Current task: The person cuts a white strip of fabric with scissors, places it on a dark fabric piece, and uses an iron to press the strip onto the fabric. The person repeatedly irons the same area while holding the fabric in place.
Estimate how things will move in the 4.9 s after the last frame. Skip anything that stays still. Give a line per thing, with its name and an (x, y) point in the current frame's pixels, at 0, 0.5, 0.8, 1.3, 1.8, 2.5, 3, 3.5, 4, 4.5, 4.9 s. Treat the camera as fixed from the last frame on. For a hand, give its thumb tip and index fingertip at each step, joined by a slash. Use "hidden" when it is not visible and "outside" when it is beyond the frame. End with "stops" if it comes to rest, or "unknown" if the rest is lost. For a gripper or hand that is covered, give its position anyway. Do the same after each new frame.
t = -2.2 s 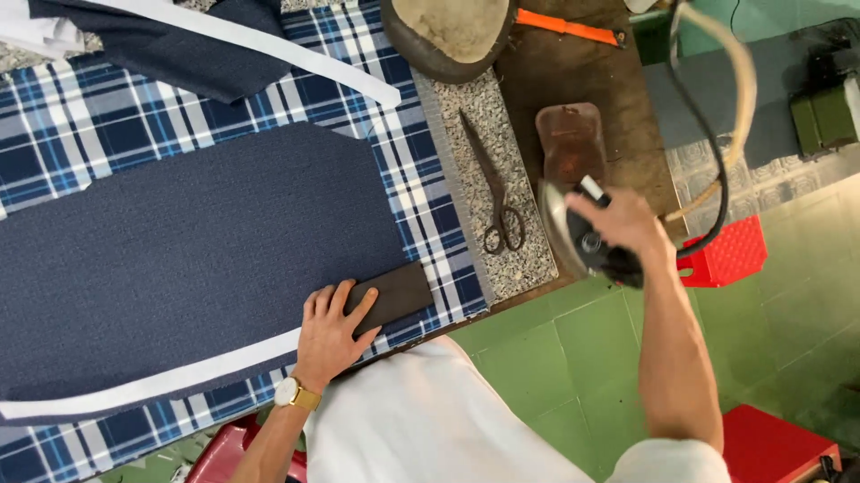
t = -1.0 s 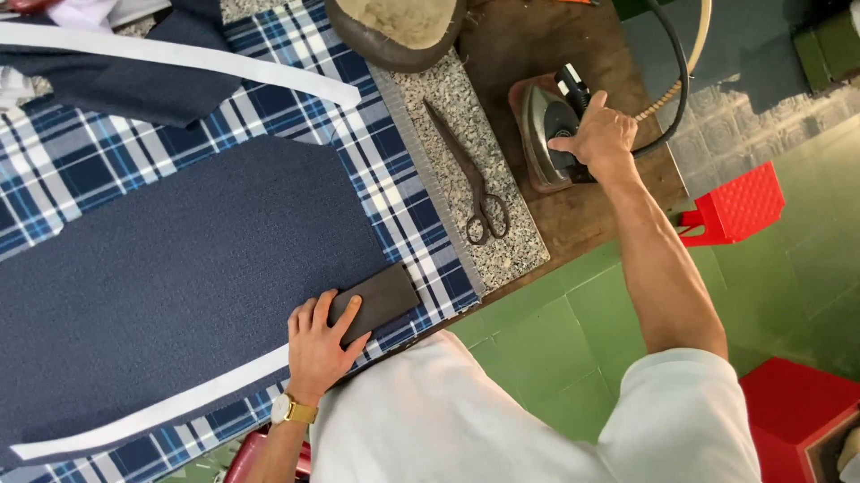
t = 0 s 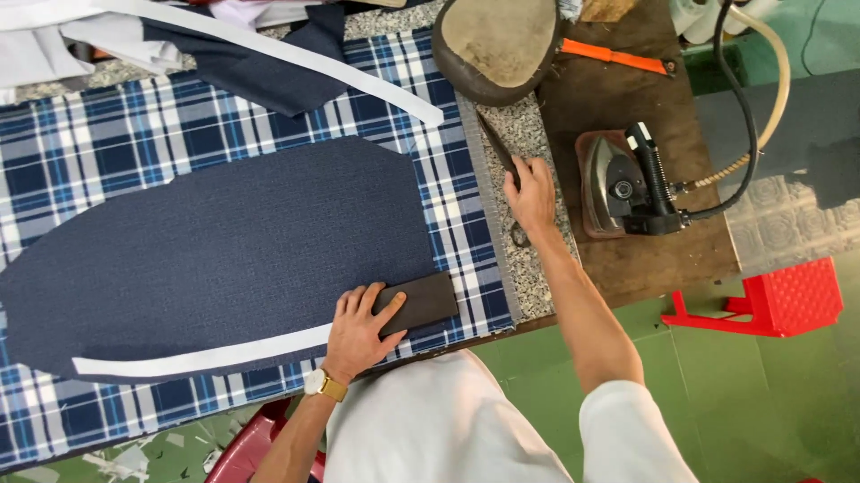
large metal tailor's scissors: (512, 174) (496, 137) (505, 144) stops
dark rectangular pressing block: (407, 306) (407, 306) (407, 306) (408, 305) (356, 219) (344, 219) stops
left hand: (405, 329)/(405, 296) (405, 326)/(405, 295) (404, 327)/(405, 295) (401, 330)/(404, 294) (345, 250)/(348, 215) (297, 352)/(265, 332) (208, 372)/(177, 349) (193, 385)/(165, 352) (164, 389)/(136, 356) stops
right hand: (508, 171)/(512, 158) (480, 149)/(486, 134) (505, 226)/(505, 213) (528, 281)/(526, 269) (512, 279)/(508, 268) (354, 341)/(341, 324) (302, 358)/(298, 323) (303, 357)/(297, 321) (307, 356)/(296, 328) stops

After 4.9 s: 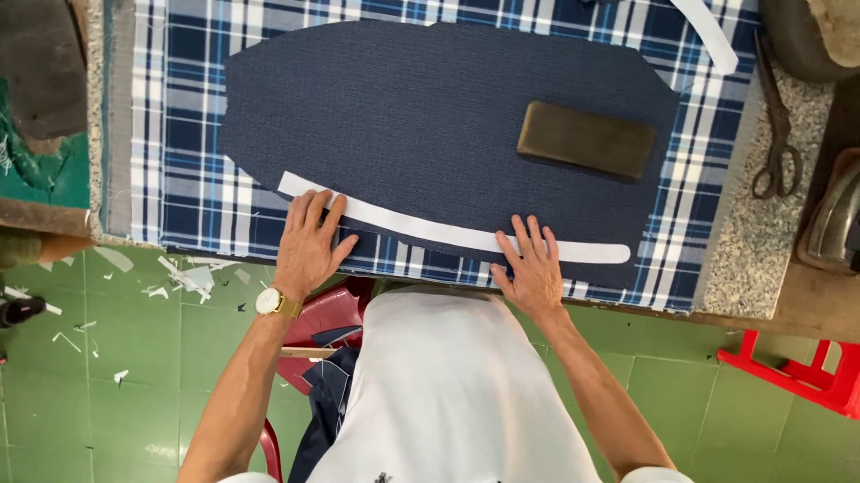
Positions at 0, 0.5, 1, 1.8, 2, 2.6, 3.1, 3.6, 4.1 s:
steam iron with black handle: (837, 223) (837, 223) (837, 223) (837, 223) (837, 223) outside outside (666, 268) (476, 225)
left hand: (361, 237)/(347, 199) (375, 238)/(359, 199) (395, 255)/(379, 212) (380, 245)/(368, 204) (381, 247)/(374, 204) (383, 244)/(373, 207) (380, 246)/(370, 206) (371, 239)/(371, 208) (365, 237)/(365, 207)
right hand: (491, 264)/(494, 232) (441, 255)/(439, 218) (406, 256)/(404, 211) (697, 200)/(706, 175) (853, 201)/outside outside outside (651, 260)/(674, 241) (408, 248)/(429, 228)

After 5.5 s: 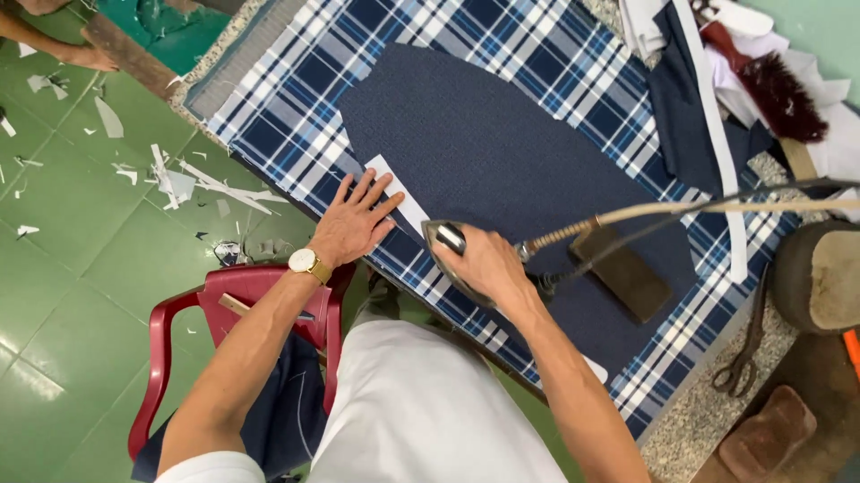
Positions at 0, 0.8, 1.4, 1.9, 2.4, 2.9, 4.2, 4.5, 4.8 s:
steam iron with black handle: (477, 266) (499, 280) (380, 171) (368, 155) (377, 158) (373, 155) stops
left hand: (395, 223)/(405, 193) (394, 225)/(403, 191) (284, 157)/(258, 135) (286, 161)/(245, 138) stops
right hand: (428, 248)/(454, 250) (461, 275)/(484, 283) (346, 162)/(372, 169) (330, 130)/(365, 143) (338, 133)/(367, 145) (336, 134)/(365, 145) (333, 130)/(361, 143) stops

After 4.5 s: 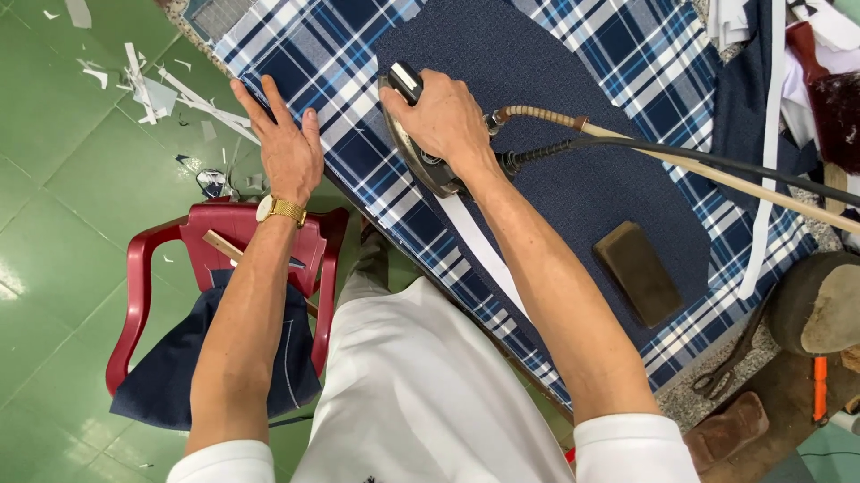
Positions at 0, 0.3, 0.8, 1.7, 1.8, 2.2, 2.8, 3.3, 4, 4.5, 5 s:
steam iron with black handle: (431, 134) (429, 134) (455, 184) (587, 344) (572, 324) (468, 191) (466, 187) (595, 348) (638, 393) (514, 253) (428, 124)
dark rectangular pressing block: (638, 275) (638, 275) (638, 275) (638, 275) (638, 275) (638, 275) (638, 275) (638, 275) (619, 261) (345, 176) (199, 198)
left hand: (312, 107)/(265, 76) (312, 107)/(266, 75) (314, 107)/(268, 75) (305, 85)/(269, 59) (312, 87)/(272, 56) (314, 85)/(271, 50) (339, 102)/(320, 80) (583, 238)/(612, 199) (592, 285)/(607, 232) (352, 223)/(359, 177) (200, 257)/(255, 197)
right hand: (383, 90)/(411, 110) (378, 90)/(412, 110) (412, 158)/(424, 172) (552, 344)/(574, 358) (537, 322)/(556, 335) (422, 174)/(443, 181) (417, 167)/(436, 180) (554, 338)/(567, 348) (608, 389)/(613, 390) (475, 236)/(485, 239) (370, 95)/(398, 109)

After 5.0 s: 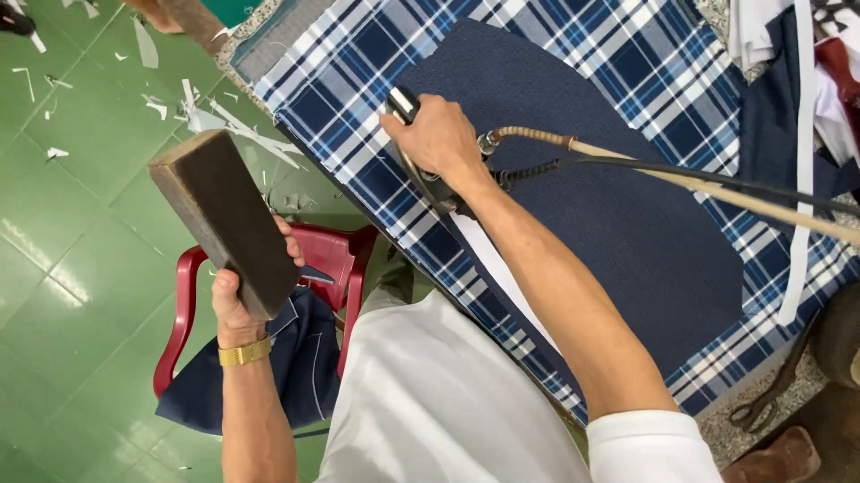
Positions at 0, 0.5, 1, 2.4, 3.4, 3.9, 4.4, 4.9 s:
steam iron with black handle: (434, 152) (473, 205) (579, 346) (629, 389) (440, 160) (491, 250) (594, 353) (589, 357)
dark rectangular pressing block: (226, 223) (331, 166) (465, 207) (457, 206) (284, 177) (385, 164) (465, 211) (452, 210)
left hand: (224, 276)/(275, 221) (347, 220)/(330, 152) (435, 217)/(482, 192) (432, 222)/(478, 188) (314, 231)/(265, 166) (374, 207)/(374, 138) (439, 227)/(486, 196) (432, 233)/(459, 185)
right hand: (379, 127)/(406, 139) (424, 187)/(446, 204) (543, 332)/(560, 353) (596, 383)/(607, 387) (392, 134)/(422, 150) (447, 228)/(468, 248) (560, 342)/(578, 367) (554, 341)/(573, 362)

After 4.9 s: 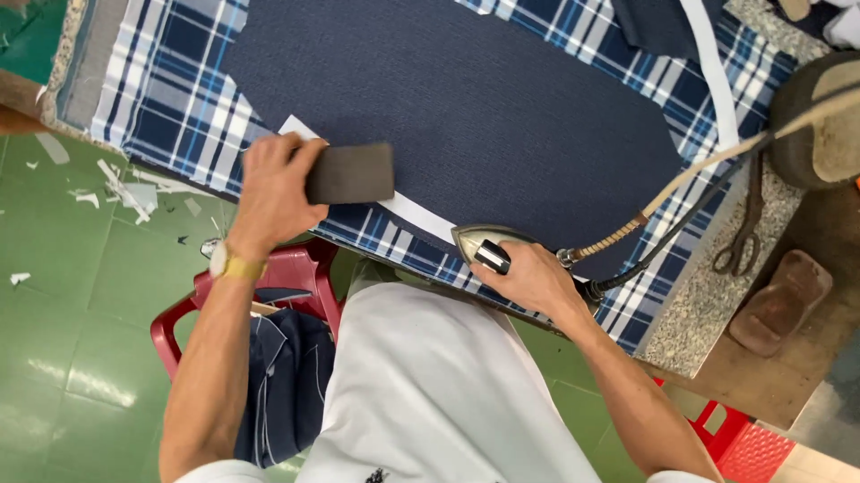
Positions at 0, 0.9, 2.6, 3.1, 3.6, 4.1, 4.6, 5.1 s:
steam iron with black handle: (516, 264) (274, 124) (484, 262) (481, 253) (477, 240) (479, 243) stops
dark rectangular pressing block: (333, 174) (135, 226) (318, 164) stops
left hand: (325, 205)/(324, 146) (198, 264)/(129, 231) outside unknown
right hand: (476, 263)/(504, 276) (214, 114)/(254, 118) (432, 248)/(469, 266) (426, 238)/(466, 245) (428, 221)/(450, 211) (429, 228)/(452, 217) (430, 237)/(452, 225) (430, 241)/(452, 229)

